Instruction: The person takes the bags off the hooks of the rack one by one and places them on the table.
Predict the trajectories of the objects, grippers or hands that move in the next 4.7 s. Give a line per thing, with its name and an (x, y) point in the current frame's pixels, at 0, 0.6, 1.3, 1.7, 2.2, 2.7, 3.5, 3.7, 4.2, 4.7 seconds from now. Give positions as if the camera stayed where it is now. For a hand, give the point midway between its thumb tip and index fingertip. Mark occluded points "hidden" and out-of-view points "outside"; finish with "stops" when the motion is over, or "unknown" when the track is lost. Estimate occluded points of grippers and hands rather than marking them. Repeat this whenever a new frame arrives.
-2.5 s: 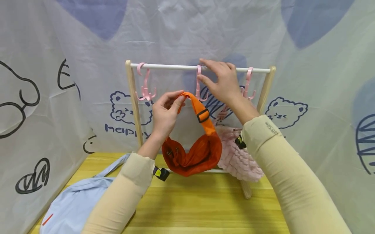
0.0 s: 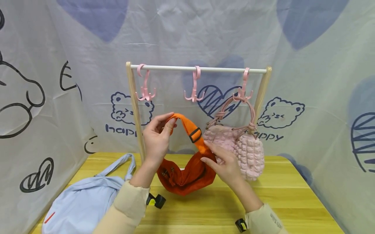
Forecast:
orange waist bag: (187, 177) (189, 181) (185, 185) (186, 184) (188, 182) (192, 179) (194, 173) (195, 170) (193, 167) (190, 172)
left hand: (174, 117) (176, 119) (172, 124) (172, 129) (175, 137) (170, 142) (155, 152) (156, 154) (156, 156) (152, 155)
right hand: (202, 150) (201, 153) (204, 153) (210, 149) (216, 144) (218, 142) (226, 138) (228, 136) (231, 136) (228, 145)

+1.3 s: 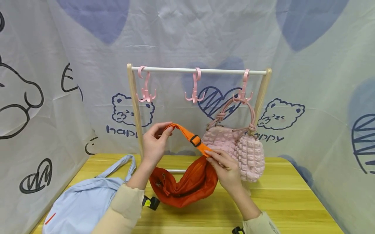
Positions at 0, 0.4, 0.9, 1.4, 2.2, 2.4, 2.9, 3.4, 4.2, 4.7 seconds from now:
orange waist bag: (185, 187) (187, 185) (189, 183) (192, 180) (195, 174) (196, 171) (193, 168) (190, 173) (187, 178) (188, 186)
left hand: (172, 125) (173, 130) (175, 138) (170, 143) (156, 153) (156, 155) (156, 158) (153, 156) (152, 156) (154, 161)
right hand: (205, 154) (211, 150) (217, 146) (219, 144) (226, 139) (228, 137) (231, 137) (228, 146) (223, 157) (220, 166)

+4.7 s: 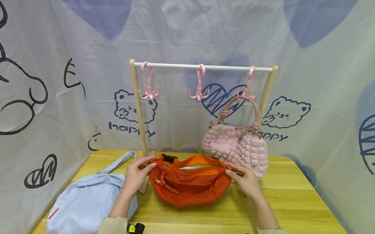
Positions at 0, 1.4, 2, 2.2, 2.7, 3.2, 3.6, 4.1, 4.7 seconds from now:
orange waist bag: (190, 184) (190, 194) (190, 195) (190, 195) (190, 195) (194, 194) stops
left hand: (157, 158) (158, 171) (157, 172) (157, 173) (157, 170) (157, 163) (159, 155) (172, 142) (194, 124)
right hand: (223, 164) (221, 175) (221, 176) (222, 176) (220, 175) (224, 170) (225, 161) (238, 144) (254, 112)

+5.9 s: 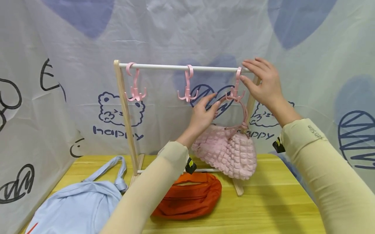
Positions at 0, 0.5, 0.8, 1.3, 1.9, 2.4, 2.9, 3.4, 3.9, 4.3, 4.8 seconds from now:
left hand: (215, 98) (222, 98) (224, 100) (225, 101) (224, 100) (225, 98) (226, 94) (225, 94) (226, 93) stops

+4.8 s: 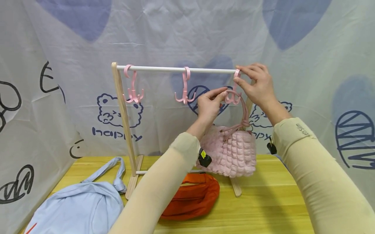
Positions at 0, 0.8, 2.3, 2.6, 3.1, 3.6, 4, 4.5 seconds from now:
pink quilted handbag: (227, 150) (227, 150) (217, 165) (213, 169) (208, 170) (202, 171) (200, 170) (198, 168)
left hand: (224, 91) (225, 92) (214, 97) (209, 99) (201, 100) (195, 102) (193, 102) (190, 102)
right hand: (233, 75) (232, 75) (234, 74) (236, 82) (236, 101) (231, 123) (221, 142) (218, 151)

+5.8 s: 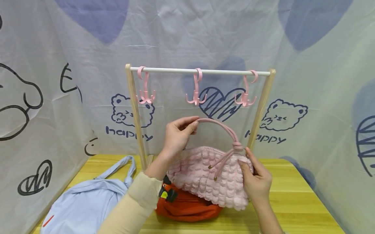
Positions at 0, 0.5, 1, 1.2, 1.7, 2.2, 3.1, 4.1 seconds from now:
pink quilted handbag: (210, 177) (211, 178) (212, 178) (212, 178) (212, 178) (208, 179) (211, 180) (228, 181)
left hand: (197, 120) (197, 128) (182, 141) (178, 147) (174, 153) (172, 152) (177, 155) (193, 153)
right hand: (240, 154) (240, 154) (240, 154) (240, 154) (240, 153) (239, 152) (245, 152) (261, 148)

